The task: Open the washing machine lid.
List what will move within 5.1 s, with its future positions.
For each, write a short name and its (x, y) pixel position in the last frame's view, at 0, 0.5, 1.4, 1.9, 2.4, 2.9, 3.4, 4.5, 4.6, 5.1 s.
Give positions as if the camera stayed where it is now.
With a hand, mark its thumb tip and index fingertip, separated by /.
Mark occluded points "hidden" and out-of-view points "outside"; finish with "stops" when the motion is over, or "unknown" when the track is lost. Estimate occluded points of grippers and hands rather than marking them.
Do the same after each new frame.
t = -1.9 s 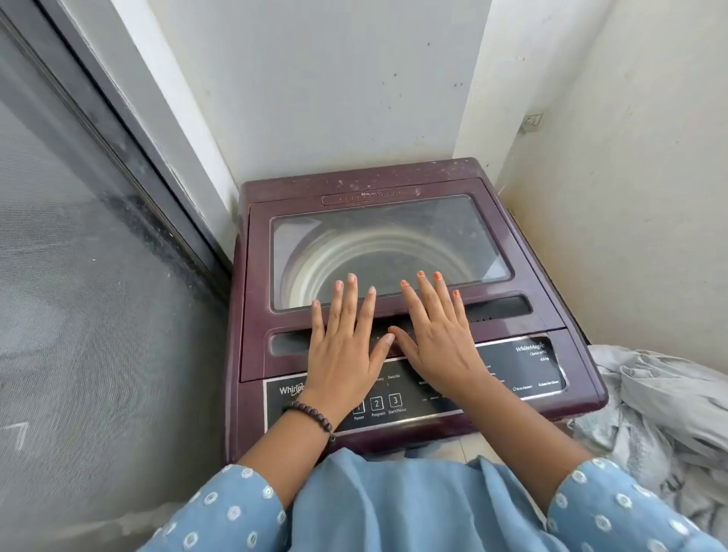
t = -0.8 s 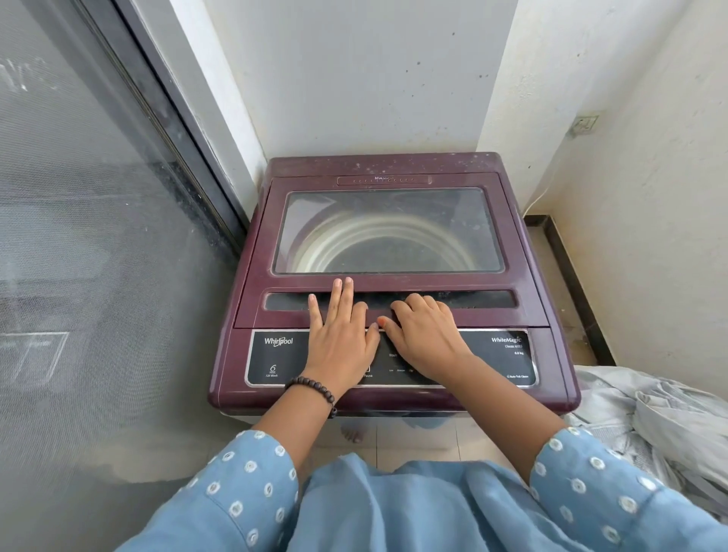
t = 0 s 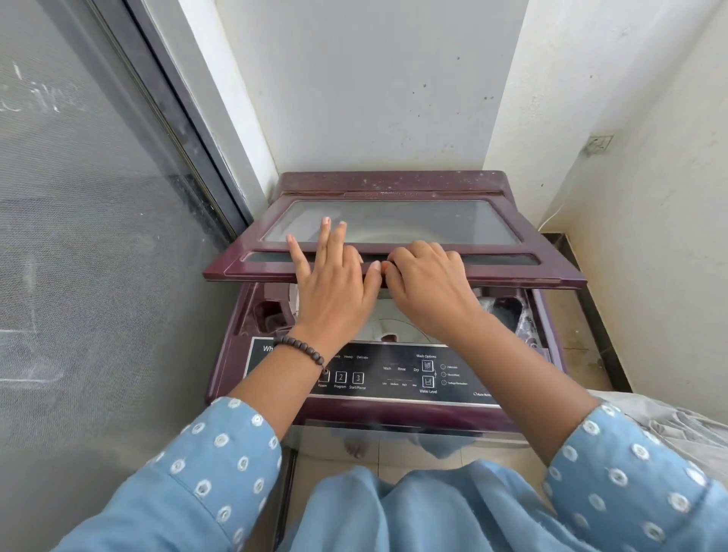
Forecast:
maroon washing machine lid with glass window: (392, 231) (397, 206) (395, 141) (393, 117) (389, 115) (388, 119) (387, 120) (376, 108) stops
left hand: (374, 259)/(353, 271) (373, 192)/(358, 198) (379, 49)/(360, 12) outside outside/(362, 11) (373, 31)/outside (376, 40)/(362, 1) (388, 57)/(369, 0) (392, 72)/(374, 16) (441, 153)/(429, 97)
right hand: (391, 259)/(403, 270) (394, 194)/(409, 218) (392, 49)/(401, 15) outside outside (409, 3)/(409, 5) (410, 26)/(411, 3) (397, 50)/outside (403, 63)/(415, 8) (456, 142)/(479, 94)

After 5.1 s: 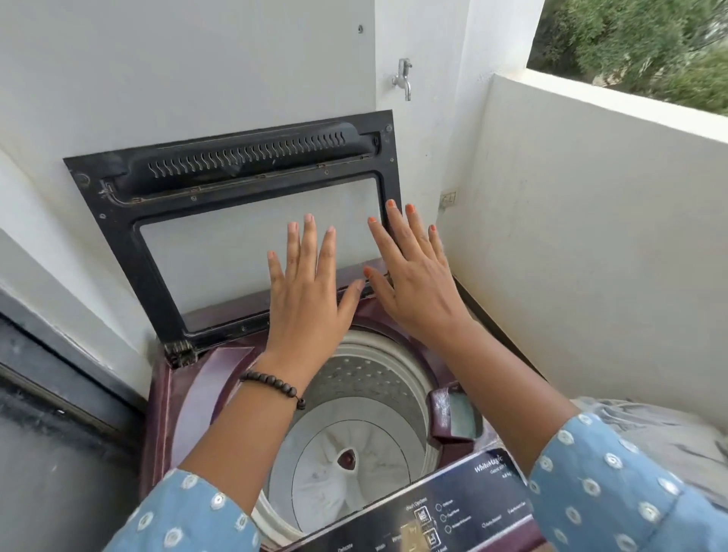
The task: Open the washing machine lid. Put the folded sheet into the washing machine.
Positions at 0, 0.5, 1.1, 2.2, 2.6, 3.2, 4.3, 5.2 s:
light grey patterned sheet: (665, 438) (665, 438) (665, 438) (665, 438) (694, 470) outside outside outside
left hand: (358, 279)/(326, 227) (551, 374)/(515, 310) outside/(718, 399) (726, 469)/(707, 423) outside/(727, 408) outside outside outside/(702, 294)
right hand: (369, 266)/(376, 217) (558, 360)/(571, 307) outside outside outside outside outside outside

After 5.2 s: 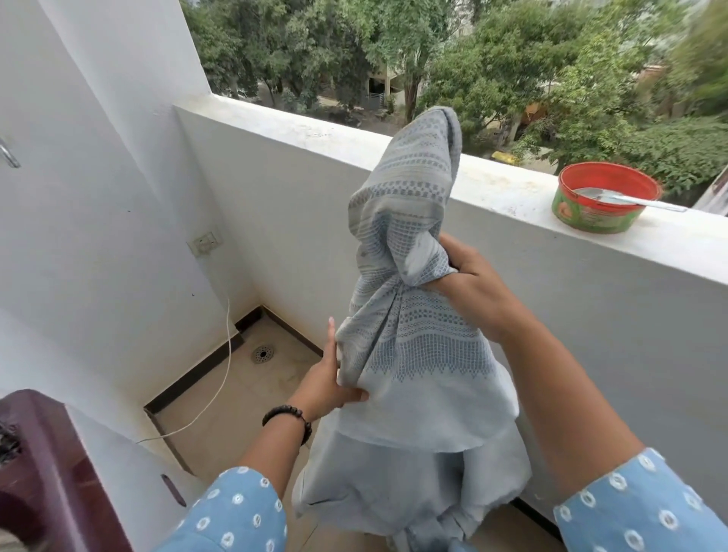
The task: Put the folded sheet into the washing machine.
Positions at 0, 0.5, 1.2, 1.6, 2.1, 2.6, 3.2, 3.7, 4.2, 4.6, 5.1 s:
light grey patterned sheet: (415, 364) (416, 408) (408, 400) (424, 357) (400, 405) (376, 419) (409, 384) (370, 414) (449, 378) (386, 340) (434, 338)
left hand: (366, 398)/(339, 322) (374, 327)/(353, 333) (348, 417)/(344, 334) (363, 407)/(363, 388) (331, 264)/(338, 281) (358, 275)/(358, 261) (315, 336)/(323, 345) (396, 264)/(404, 259) (400, 199)/(425, 204) (164, 71)/(188, 53) (440, 227)/(367, 175)
right hand: (407, 277)/(397, 234) (441, 334)/(452, 279) (445, 266)/(432, 270) (489, 205)/(475, 214) (451, 296)/(440, 251) (405, 286)/(392, 290) (459, 223)/(444, 224) (398, 332)/(415, 251) (422, 324)/(443, 328) (440, 273)/(439, 292) (462, 172)/(464, 196)

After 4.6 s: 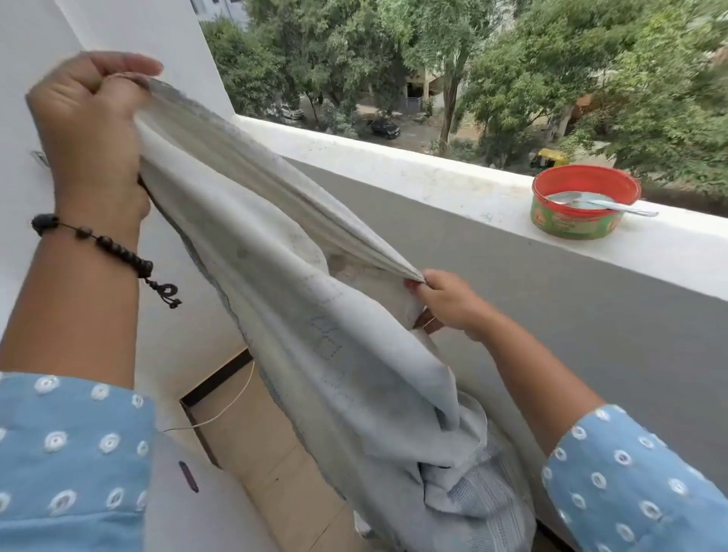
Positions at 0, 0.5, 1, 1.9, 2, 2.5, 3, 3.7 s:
light grey patterned sheet: (341, 347) (372, 346) (384, 385) (417, 307) (416, 327) (409, 385) (397, 350) (448, 380)
left hand: (129, 112)/(148, 95) (352, 241)/(315, 192) (400, 252)/(377, 252) (405, 321)/(400, 331) (348, 234)/(352, 269) (382, 259)/(390, 260) (366, 238)/(384, 245) (463, 252)/(446, 250)
right hand: (408, 282)/(407, 301) (399, 185)/(406, 208) (405, 333)/(400, 322) (452, 218)/(421, 169) (449, 249)/(412, 204) (421, 349)/(369, 354) (402, 264)/(394, 246) (429, 269)/(411, 255)

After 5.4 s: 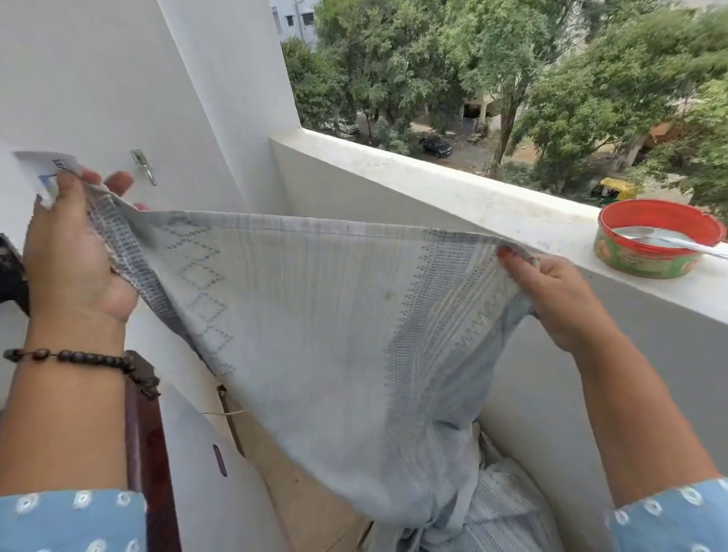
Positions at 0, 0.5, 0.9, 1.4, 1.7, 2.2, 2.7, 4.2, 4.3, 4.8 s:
light grey patterned sheet: (358, 347) (434, 384) (439, 351) (440, 410) (421, 405) (359, 375) (369, 296) (273, 427) (270, 426) (238, 382)
left hand: (58, 177)/(77, 173) (408, 382)/(398, 301) (374, 283)/(371, 295) (462, 301)/(444, 254) (421, 255)/(402, 271) (139, 151)/(175, 163) (150, 182)/(177, 188) (287, 306)/(285, 277) (272, 293)/(274, 283) (65, 157)/(76, 166)
right hand: (496, 244)/(490, 292) (501, 184)/(481, 210) (542, 187)/(511, 209) (422, 248)/(412, 272) (415, 311)/(409, 313) (459, 416)/(465, 414) (603, 3)/(590, 6) (274, 278)/(284, 260) (269, 292)/(290, 278) (393, 455)/(400, 429)

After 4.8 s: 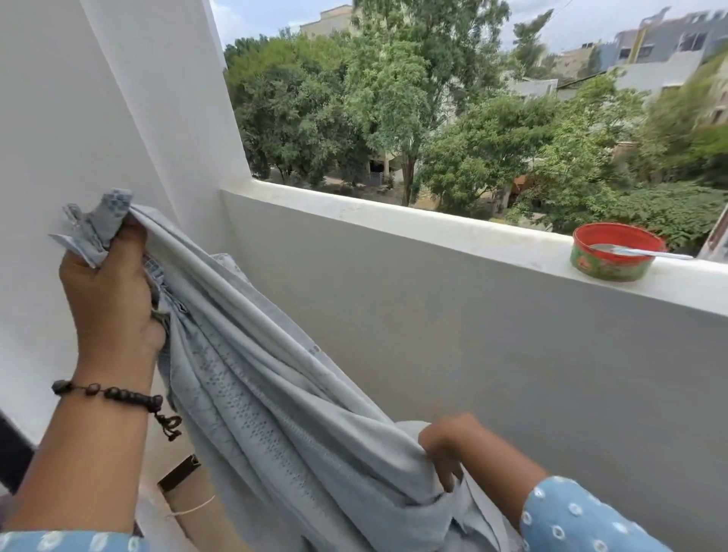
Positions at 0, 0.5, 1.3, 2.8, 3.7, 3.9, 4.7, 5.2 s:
light grey patterned sheet: (307, 438) (342, 402) (400, 433) (515, 404) (467, 414) (512, 381) (510, 404) (510, 386)
left hand: (130, 201)/(144, 210) (154, 227)/(161, 229) (247, 238)/(254, 246) (502, 266)/(472, 240) (311, 208)/(305, 222) (406, 238)/(383, 253) (475, 233)/(447, 224) (420, 264)/(386, 259)
right hand: (450, 488)/(443, 461) (481, 214)/(463, 217) (495, 263)/(521, 287) (467, 259)/(467, 267) (504, 346)/(524, 345) (507, 246)/(503, 252) (457, 382)/(481, 273) (494, 309)/(479, 302)

